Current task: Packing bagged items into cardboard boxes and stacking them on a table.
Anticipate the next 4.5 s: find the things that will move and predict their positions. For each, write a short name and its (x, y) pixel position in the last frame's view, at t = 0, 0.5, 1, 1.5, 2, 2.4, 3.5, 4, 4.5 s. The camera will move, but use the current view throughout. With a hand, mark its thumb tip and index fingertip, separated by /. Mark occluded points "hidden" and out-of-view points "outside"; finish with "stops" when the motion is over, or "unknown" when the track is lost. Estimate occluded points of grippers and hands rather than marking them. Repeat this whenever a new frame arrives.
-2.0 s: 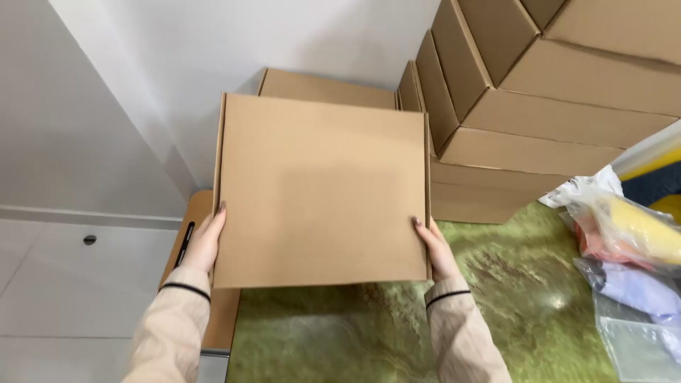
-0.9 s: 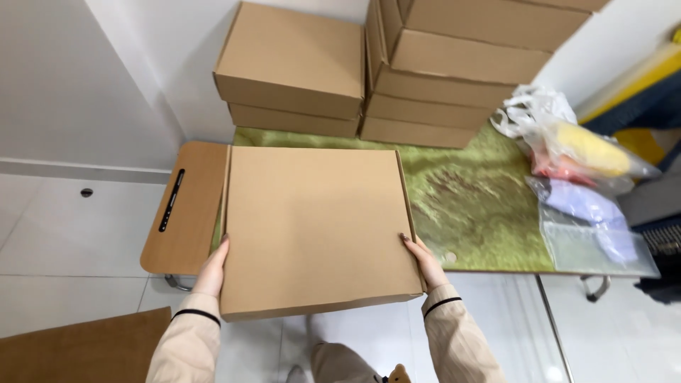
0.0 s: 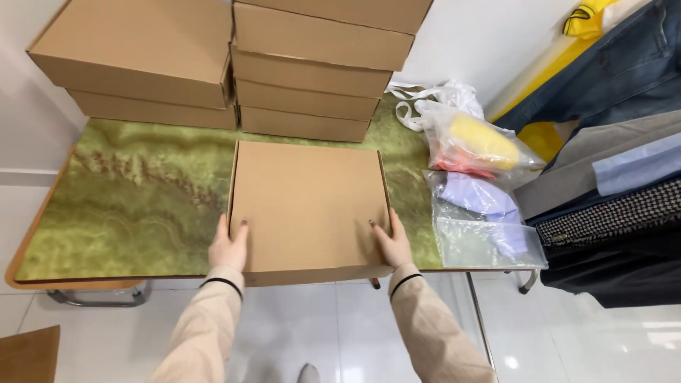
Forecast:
brown cardboard mailer box: (309, 210) (310, 205) (314, 195) (315, 192) (317, 192) (315, 193) (326, 164) (321, 173) (321, 154)
left hand: (245, 218)/(225, 217) (269, 226)/(247, 206) (270, 207)/(249, 186) (265, 205)/(247, 182) (250, 226)/(234, 231) (248, 224)/(234, 230) (248, 81)/(185, 47) (242, 111)/(240, 108) (254, 51)/(217, 28)
right hand: (373, 224)/(391, 208) (367, 220)/(383, 202) (365, 206)/(381, 191) (371, 204)/(393, 188) (386, 229)/(391, 235) (390, 228)/(399, 233) (469, 126)/(489, 103) (418, 138)/(421, 141) (417, 88)/(436, 65)

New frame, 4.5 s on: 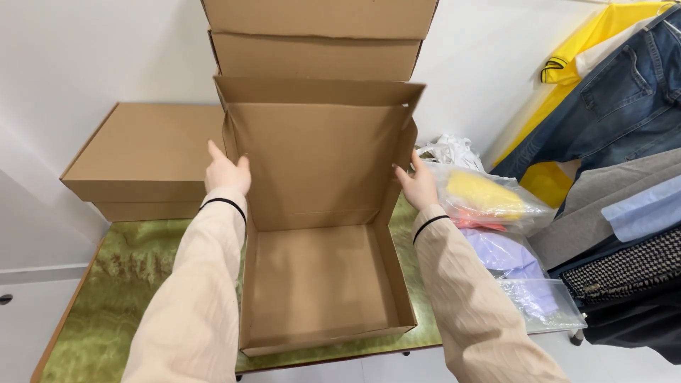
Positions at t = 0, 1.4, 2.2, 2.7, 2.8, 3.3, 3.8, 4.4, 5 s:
brown cardboard mailer box: (319, 229) (310, 222) (310, 222) (310, 222) (310, 222) (310, 222) (310, 222) (310, 222) (313, 274)
lavender garment in clear bag: (513, 274) (513, 274) (491, 272) (489, 283) (490, 288) (513, 265) (339, 250) (315, 288) hidden
left hand: (242, 158)/(209, 144) (426, 285)/(431, 286) (449, 290)/(423, 275) (453, 290)/(446, 288) (456, 289)/(450, 285) (462, 264)/(458, 258) (295, 259)/(290, 256) (261, 270)/(261, 286) (245, 312)/(244, 322)
right hand: (395, 168)/(411, 145) (531, 305)/(534, 298) (535, 285)/(545, 264) (529, 296)/(536, 292) (529, 300)/(534, 296) (559, 280)/(565, 274) (379, 253)/(387, 249) (360, 253)/(365, 246) (415, 248)/(405, 255)

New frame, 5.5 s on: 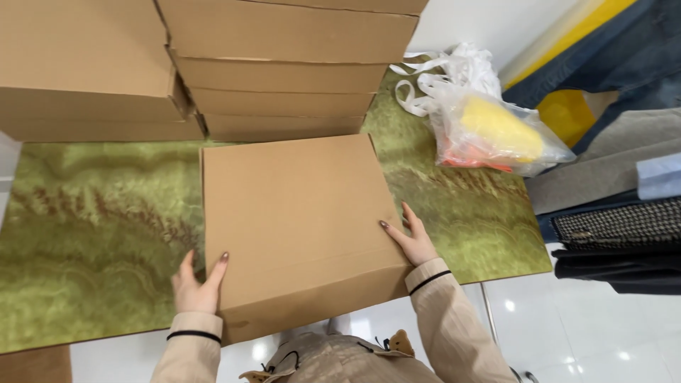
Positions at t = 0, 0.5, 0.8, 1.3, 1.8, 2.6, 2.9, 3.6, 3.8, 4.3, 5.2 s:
brown cardboard mailer box: (300, 229) (303, 231) (305, 233) (309, 211) (309, 214) (310, 213) (307, 215) (316, 200) (328, 192) (326, 185) (336, 210)
left hand: (224, 257)/(192, 251) (222, 267)/(207, 265) (218, 265)/(209, 269) (202, 227)/(204, 225) (226, 254)/(223, 249) (242, 274)/(225, 290) (245, 272)/(220, 266) (177, 223)/(175, 202) (151, 183)/(161, 178) (200, 150)/(171, 135) (157, 146)/(169, 109)
right hand: (385, 224)/(404, 203) (394, 237)/(391, 226) (402, 233)/(399, 222) (435, 201)/(420, 194) (404, 232)/(405, 216) (393, 245)/(409, 237) (388, 248)/(399, 226) (473, 201)/(443, 189) (523, 169)/(465, 159) (460, 154)/(456, 146) (537, 131)/(480, 119)

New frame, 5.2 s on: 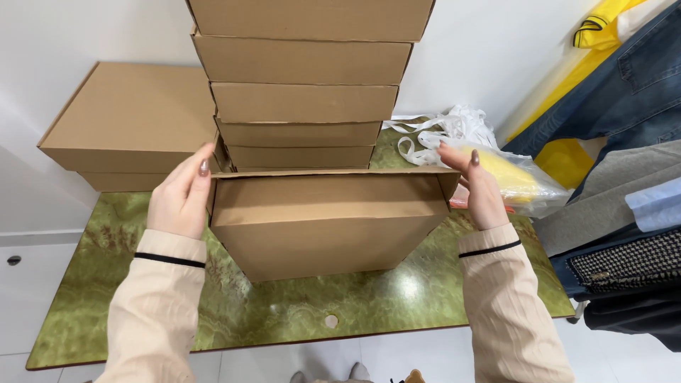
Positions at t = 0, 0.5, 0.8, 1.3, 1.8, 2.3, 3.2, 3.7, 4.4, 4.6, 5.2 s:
brown cardboard mailer box: (328, 221) (326, 216) (321, 217) (331, 244) (315, 229) (319, 227) (327, 242) (318, 308) outside outside (250, 31)
left hand: (201, 164)/(211, 144) (292, 186)/(285, 164) (275, 179)/(259, 170) (245, 235)/(227, 222) (262, 270)/(250, 256) (303, 257)/(289, 232) (257, 271)/(246, 266) (235, 335)/(226, 332) outside outside unknown
right hand: (475, 152)/(438, 148) (354, 186)/(352, 166) (359, 175)/(373, 160) (416, 224)/(442, 189) (397, 263)/(420, 230) (336, 253)/(345, 224) (385, 270)/(395, 265) (380, 348)/(396, 325) outside outside outside

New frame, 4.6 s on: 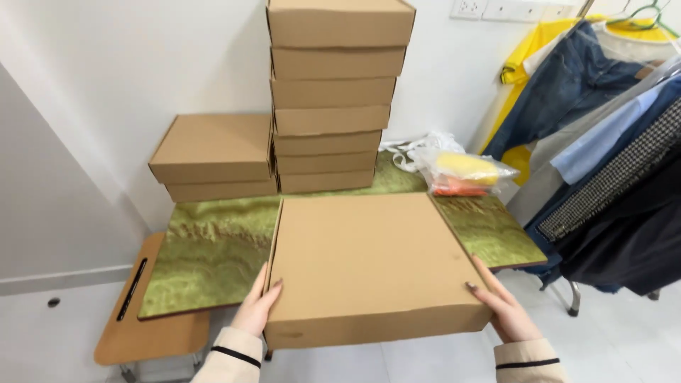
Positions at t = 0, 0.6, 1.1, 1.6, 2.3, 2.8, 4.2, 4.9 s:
brown cardboard mailer box: (370, 266) (373, 34) outside outside outside outside hidden hidden
brown cardboard mailer box: (215, 146) (215, 146) (215, 146) (215, 146) (215, 146) (215, 146) (189, 140) (196, 169)
left hand: (279, 281)/(268, 263) (257, 19)/(246, 11) outside outside (295, 57)/(272, 49) (272, 155)/(250, 144) (124, 162)/(131, 170) (130, 179)/(137, 192)
right hand: (473, 285)/(472, 255) (491, 68)/(490, 45) outside outside (386, 62)/(408, 43) (327, 145)/(344, 127) (246, 162)/(262, 165) (253, 179)/(259, 185)

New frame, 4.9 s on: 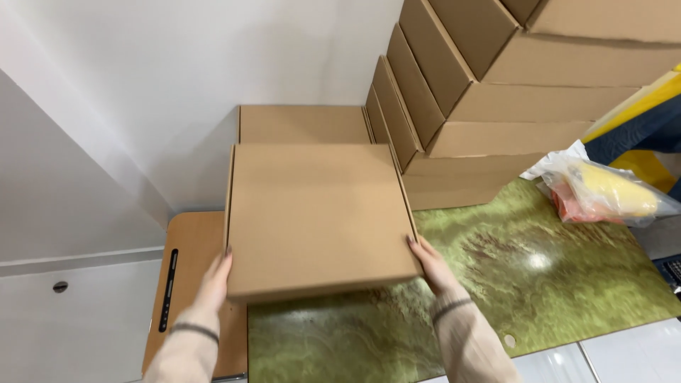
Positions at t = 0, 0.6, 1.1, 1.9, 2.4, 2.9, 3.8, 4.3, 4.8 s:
brown cardboard mailer box: (319, 218) (365, 316) (504, 346) (523, 267) (543, 294) (578, 323) outside (561, 260) (587, 257)
left hand: (228, 247)/(225, 248) (270, 346)/(258, 342) (402, 358)/(378, 352) (450, 314)/(431, 308) (469, 337)/(436, 336) (515, 368)/(470, 375) (669, 253)/(667, 242) (481, 210)/(461, 211) (501, 186)/(470, 166)
right hand: (409, 239)/(402, 235) (442, 318)/(440, 304) (564, 344)/(555, 333) (585, 303)/(570, 304) (600, 317)/(591, 315) (611, 333)/(599, 324) outside (614, 208)/(610, 210) (636, 190)/(645, 169)

